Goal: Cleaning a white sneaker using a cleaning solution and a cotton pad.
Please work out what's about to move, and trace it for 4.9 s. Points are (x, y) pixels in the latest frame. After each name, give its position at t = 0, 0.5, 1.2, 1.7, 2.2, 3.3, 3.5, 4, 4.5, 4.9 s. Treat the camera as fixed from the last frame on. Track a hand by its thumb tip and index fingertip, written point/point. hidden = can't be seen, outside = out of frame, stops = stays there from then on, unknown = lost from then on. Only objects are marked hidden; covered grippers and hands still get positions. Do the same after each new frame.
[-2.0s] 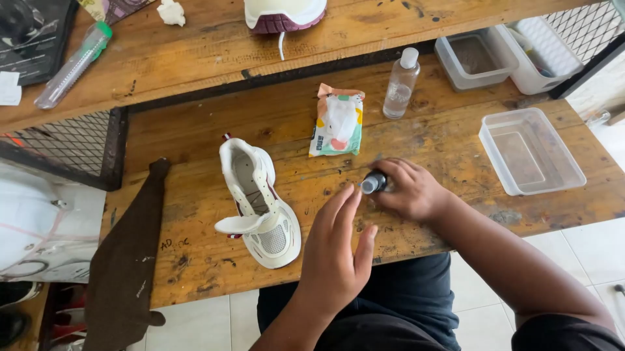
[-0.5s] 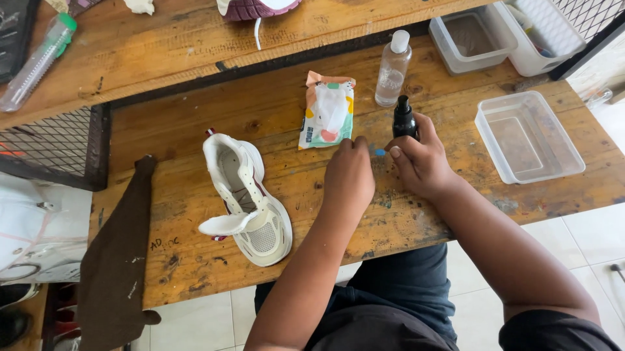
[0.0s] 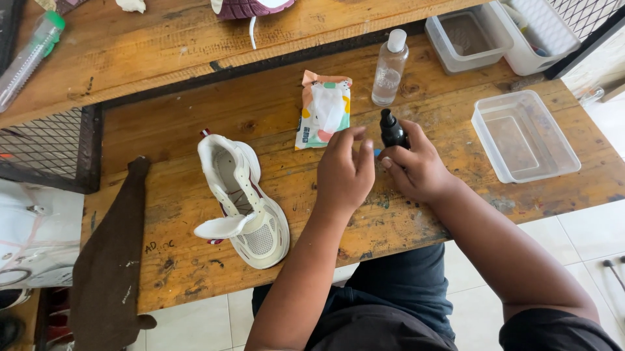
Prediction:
black spray bottle: (394, 134) (383, 151) (361, 159) (370, 176) (375, 180) stops
white cotton pad: hidden hidden (420, 145) (403, 173) (397, 180) (395, 183) (395, 183) (389, 181) (393, 180) (395, 181)
left hand: (364, 141)/(364, 131) (387, 147)/(376, 143) (371, 158)/(370, 151) (388, 187)/(385, 173) (391, 192)/(383, 176) (385, 194)/(385, 181) (387, 192)/(386, 181) (385, 191)/(385, 182) (387, 192)/(391, 179) (388, 190)/(390, 183)
right hand: (387, 159)/(380, 158) (377, 180)/(371, 175) (426, 147)/(407, 135) (395, 171)/(390, 165) (400, 177)/(383, 170) (398, 178)/(381, 175) (400, 178)/(382, 175) (397, 177)/(380, 174) (402, 174)/(384, 171) (405, 175)/(387, 171)

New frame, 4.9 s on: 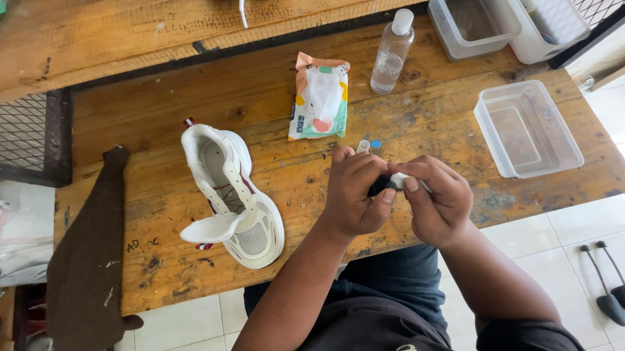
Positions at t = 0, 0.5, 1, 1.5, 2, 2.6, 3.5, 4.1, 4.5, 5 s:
black spray bottle: (379, 183) (371, 145) (410, 125) (423, 118) (420, 124) stops
white cotton pad: (399, 180) (433, 150) (454, 138) (462, 142) (465, 141) (471, 148) (456, 152) (435, 159) (343, 167) (282, 147)
left hand: (394, 190)/(393, 181) (384, 148)/(386, 139) (429, 130)/(421, 105) (435, 127)/(423, 103) (441, 162)/(398, 114) (71, 283)/(104, 268) (174, 177)/(150, 159) (193, 151)/(191, 139) (204, 135)/(226, 116) (211, 130)/(238, 125)
right hand: (411, 174)/(391, 169) (443, 148)/(428, 141) (465, 138)/(453, 130) (473, 141)/(461, 134) (476, 142)/(464, 138) (481, 147)/(470, 138) (467, 152)/(459, 148) (442, 159)/(436, 149) (347, 166)/(339, 162) (287, 150)/(283, 150)

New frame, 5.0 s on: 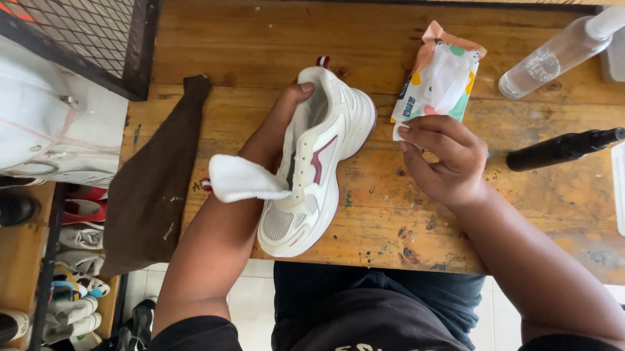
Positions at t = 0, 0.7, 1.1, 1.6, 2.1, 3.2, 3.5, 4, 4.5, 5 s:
white sneaker with maroon trim: (312, 164) (306, 168) (324, 172) (333, 177) (330, 176) (322, 177) stops
white cotton pad: (400, 132) (410, 137) (412, 144) (395, 150) (394, 148) (375, 154) (370, 157) (374, 151) (378, 143) (377, 142)
left hand: (315, 84)/(336, 84) (290, 95)/(331, 73) (304, 95)/(339, 71) (321, 110)/(349, 82) (314, 111)/(348, 82) (313, 108)/(354, 86) (313, 108)/(354, 84) stops
right hand: (404, 137)/(401, 135) (405, 144)/(413, 138) (407, 152)/(416, 149) (396, 150)/(395, 135) (395, 149)/(396, 139) (381, 155)/(380, 149) (378, 156)/(375, 152) (382, 154)/(378, 149) (387, 147)/(385, 139) (386, 147)/(384, 139)

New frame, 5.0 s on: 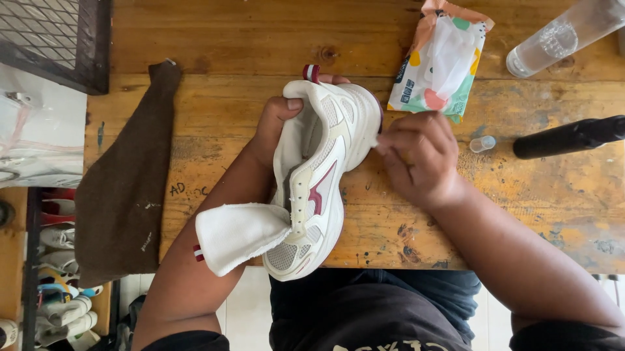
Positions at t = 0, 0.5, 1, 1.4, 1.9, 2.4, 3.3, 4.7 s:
white cotton pad: (374, 141) (364, 155) (359, 164) (375, 141) (369, 150) (350, 171) (354, 167) (347, 172)
left hand: (297, 104)/(345, 73) (294, 104)/(341, 72) (294, 104)/(343, 72) (293, 104)/(340, 70) (295, 104)/(340, 72) (296, 101)/(340, 69) (299, 103)/(331, 84) (297, 103)/(339, 83)
right hand: (385, 146)/(382, 138) (376, 160)/(371, 153) (371, 168)/(367, 164) (386, 147)/(382, 137) (380, 157)/(377, 149) (364, 174)/(356, 174) (358, 165)/(358, 168) (355, 170)/(352, 172)

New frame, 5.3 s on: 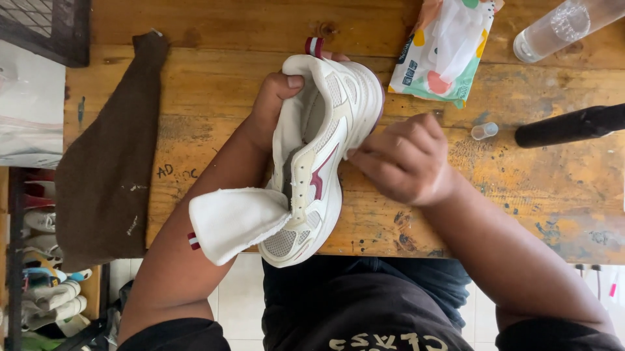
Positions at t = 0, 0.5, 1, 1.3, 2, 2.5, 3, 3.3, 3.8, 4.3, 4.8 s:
white cotton pad: (347, 154) (355, 145) (348, 153) (348, 156) (359, 142) (351, 157) (359, 147) (359, 149) (361, 145) (356, 158) (363, 144)
left hand: (299, 83)/(330, 62) (301, 84)/(333, 65) (305, 85)/(344, 65) (304, 83)/(344, 64) (307, 84)/(343, 63) (314, 88)/(347, 63) (309, 88)/(349, 58) (308, 85)/(350, 56) (302, 83)/(344, 54) (307, 86)/(348, 54) (307, 84)/(346, 52)
right hand: (354, 150)/(353, 153) (372, 143)/(364, 143) (362, 153)/(357, 151) (359, 153)/(355, 153) (369, 136)/(367, 139) (361, 157)/(360, 156) (375, 145)/(361, 148) (373, 146)/(363, 146) (375, 144)/(367, 148) (374, 153)/(363, 162) (377, 141)/(369, 147)

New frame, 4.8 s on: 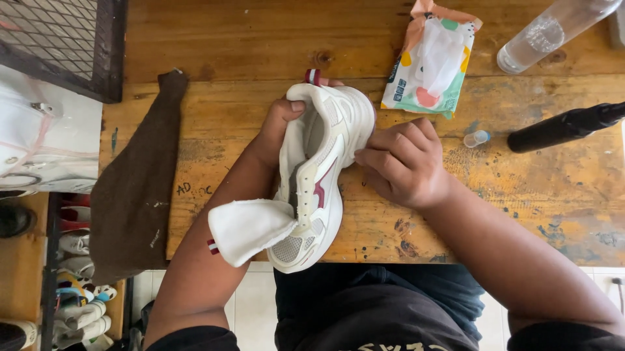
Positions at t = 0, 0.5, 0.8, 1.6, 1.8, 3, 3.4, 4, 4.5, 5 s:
white cotton pad: (354, 155) (349, 165) (348, 165) (360, 149) (358, 156) (360, 151) (344, 167) (345, 169) (345, 169) (360, 159)
left hand: (304, 105)/(339, 76) (308, 105)/(338, 79) (306, 110)/(342, 80) (306, 104)/(340, 77) (303, 105)/(339, 79) (302, 103)/(338, 77) (308, 110)/(340, 85) (309, 114)/(345, 89) stops
right hand: (366, 151)/(360, 157) (360, 162)/(357, 167) (360, 163)/(356, 168) (370, 154)/(362, 157) (371, 154)/(363, 160) (371, 154)/(361, 155) (362, 169)/(354, 169) (360, 165)/(352, 171) (360, 166)/(353, 170) (373, 160)/(363, 164)

